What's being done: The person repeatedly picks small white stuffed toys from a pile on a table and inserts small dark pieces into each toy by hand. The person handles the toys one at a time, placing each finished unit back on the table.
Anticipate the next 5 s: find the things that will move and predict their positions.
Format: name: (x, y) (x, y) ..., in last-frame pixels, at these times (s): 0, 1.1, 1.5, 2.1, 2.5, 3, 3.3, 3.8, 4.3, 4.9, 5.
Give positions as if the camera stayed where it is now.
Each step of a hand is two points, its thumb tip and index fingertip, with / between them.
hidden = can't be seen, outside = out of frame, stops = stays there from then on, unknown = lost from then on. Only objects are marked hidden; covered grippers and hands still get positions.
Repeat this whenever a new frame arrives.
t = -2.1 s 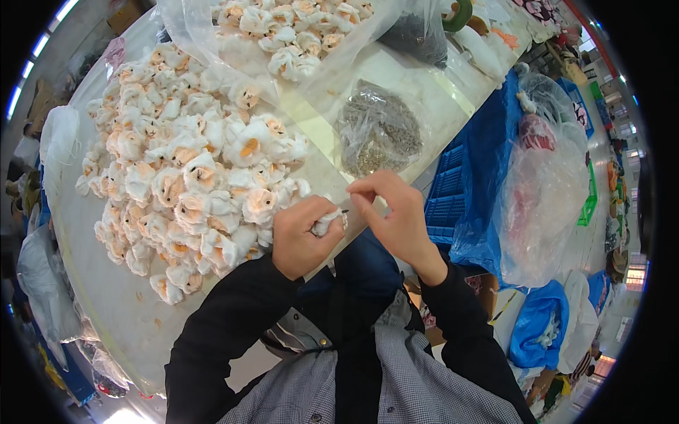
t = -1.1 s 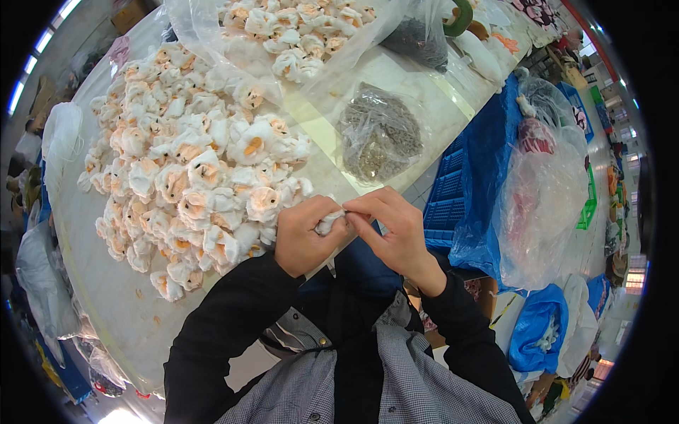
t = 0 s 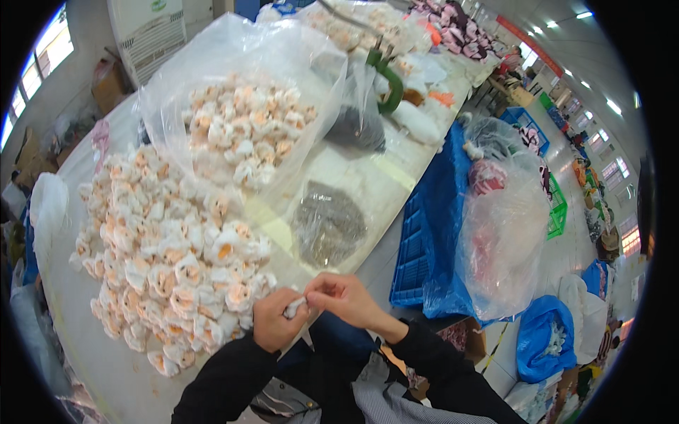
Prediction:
small white and peach plush toy: (295, 307) (296, 306) (302, 304) (312, 301) (312, 301) (306, 288) (300, 286) (303, 291) (300, 303) (295, 302) (295, 302)
left hand: (305, 305)/(302, 301) (309, 304)/(305, 298) (314, 305)/(309, 299) (320, 302)/(316, 294) (322, 303)/(317, 295) (310, 303)/(304, 272) (306, 297)/(297, 271) (313, 305)/(314, 283) (313, 303)/(310, 291) (307, 301)/(302, 294) (306, 301)/(301, 294)
right hand: (309, 297)/(306, 297) (309, 297)/(308, 294) (316, 298)/(318, 294) (322, 297)/(325, 294) (323, 295)/(326, 293) (321, 285)/(322, 281) (315, 300)/(319, 294) (317, 298)/(319, 294) (316, 297)/(317, 293) (324, 270)/(326, 267) (326, 253)/(326, 249)

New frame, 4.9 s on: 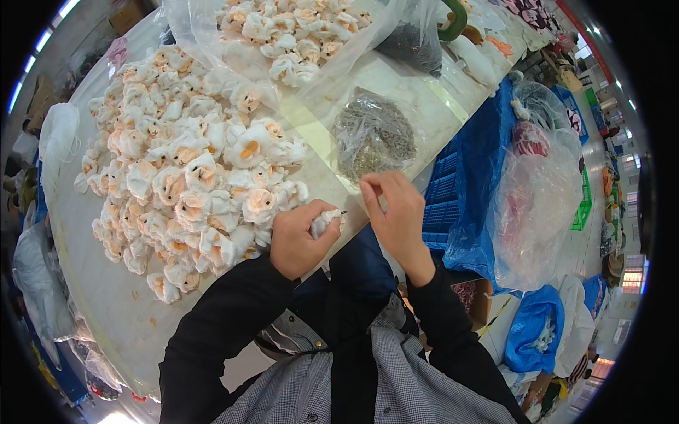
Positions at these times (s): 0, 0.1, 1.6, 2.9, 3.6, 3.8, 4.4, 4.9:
right hand: (362, 188)/(365, 185) (366, 170)/(367, 164) (354, 204)/(351, 201) (342, 221)/(345, 218) (337, 224)/(343, 219) (339, 224)/(344, 219) (338, 226)/(340, 217) (341, 223)/(339, 216)

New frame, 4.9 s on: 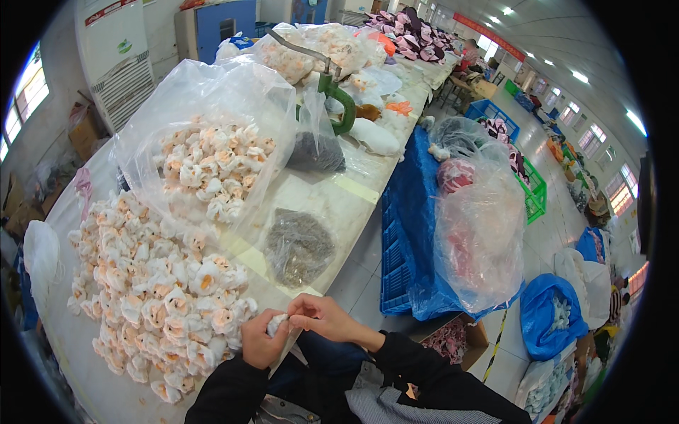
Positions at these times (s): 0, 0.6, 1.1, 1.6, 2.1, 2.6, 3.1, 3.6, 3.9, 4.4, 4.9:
small white and peach plush toy: (276, 323) (279, 322) (280, 320) (279, 322) (278, 321) (279, 321) (280, 322) (283, 324) (283, 325) (290, 326) (288, 310)
left hand: (287, 321)/(283, 316) (290, 321)/(285, 313) (289, 318)/(285, 311) (288, 319)/(284, 314) (287, 320)/(283, 311) (288, 320)/(284, 312) (290, 320)/(285, 313) (291, 325)/(288, 317) (291, 325)/(288, 317) (300, 322)/(294, 313) (299, 313)/(281, 293)
right hand: (291, 320)/(289, 315) (304, 308)/(303, 309) (296, 263)/(296, 259) (297, 271)/(297, 268) (297, 311)/(292, 305) (297, 313)/(292, 305) (297, 313)/(295, 307) (295, 316)/(296, 314) (293, 318)/(295, 316) (296, 315)/(297, 307) (299, 307)/(295, 300)

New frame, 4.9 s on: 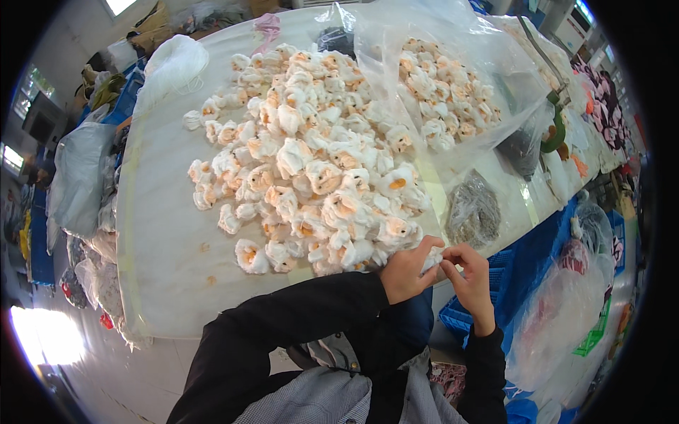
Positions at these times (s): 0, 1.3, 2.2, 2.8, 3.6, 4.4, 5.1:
small white and peach plush toy: (193, 120) (193, 120) (193, 120) (241, 98) (304, 59) (452, 251) (450, 249)
left hand: (438, 269)/(439, 242) (433, 287)/(435, 283) (207, 111)/(184, 100) (249, 108)/(237, 96) (295, 74)/(300, 70) (451, 240)/(442, 238) (440, 250)/(446, 235)
right hand: (442, 264)/(444, 256) (458, 226)/(455, 225) (443, 240)/(440, 237) (446, 244)/(444, 242) (443, 240)/(443, 236) (454, 234)/(445, 230) (456, 236)/(449, 240)

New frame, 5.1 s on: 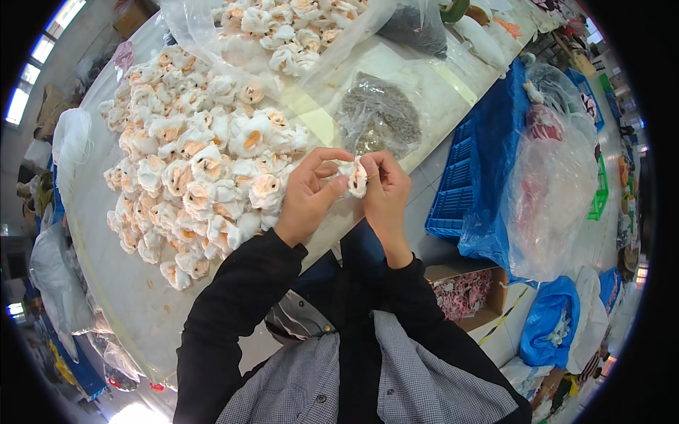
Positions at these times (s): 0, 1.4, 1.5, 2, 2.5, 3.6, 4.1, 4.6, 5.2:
small white and peach plush toy: (354, 177) (332, 171) (335, 171) (340, 168) (345, 157) (342, 177) (343, 192) (343, 197) (334, 187)
left hand: (344, 182)/(347, 161) (307, 170)/(307, 158) (313, 170)/(312, 156) (328, 170)/(334, 151) (338, 180)/(343, 157) (339, 179)/(340, 171) (349, 195)/(352, 185) (349, 201)/(351, 188) (342, 191)/(341, 182)
right hand: (362, 157)/(359, 163) (317, 162)/(322, 162) (326, 161)/(329, 158) (335, 167)/(344, 169) (345, 174)/(349, 172) (349, 172)/(348, 173) (359, 190)/(359, 189) (359, 195)/(361, 194) (374, 138)/(374, 135)

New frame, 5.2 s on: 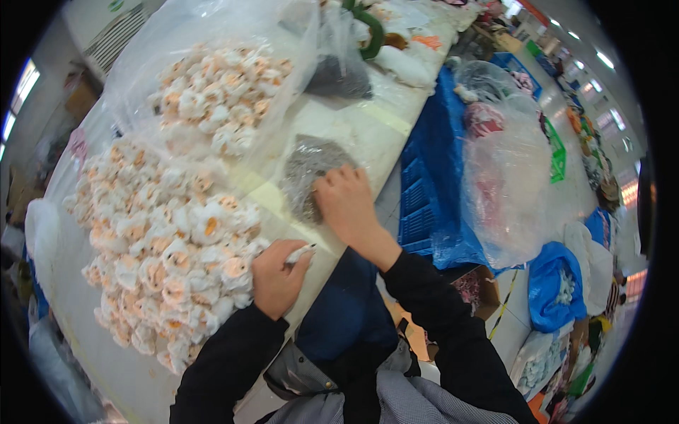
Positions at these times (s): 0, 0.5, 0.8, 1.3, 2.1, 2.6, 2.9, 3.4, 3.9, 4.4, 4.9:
small white and peach plush toy: (299, 253) (295, 253) (296, 251) (301, 253) (308, 256) (310, 259) (311, 260) (299, 251) (305, 256) (315, 272) (315, 272)
left hand: (308, 254)/(305, 246) (304, 253)/(299, 248) (308, 248)/(301, 246) (312, 251)/(308, 245) (314, 258)/(314, 249) (312, 264)/(313, 254) (313, 261)/(316, 251) (312, 256)/(311, 244) (313, 262)/(312, 249) (324, 271)/(320, 262) (325, 271)/(325, 264)
right hand: (325, 196)/(325, 192) (325, 200)/(322, 191) (329, 205)/(326, 195) (335, 198)/(337, 193) (324, 254)/(328, 250) (324, 258)/(327, 254) (323, 258)/(327, 254) (343, 250)/(341, 246) (329, 256)/(332, 250) (330, 261)/(331, 258) (330, 262)/(331, 261)

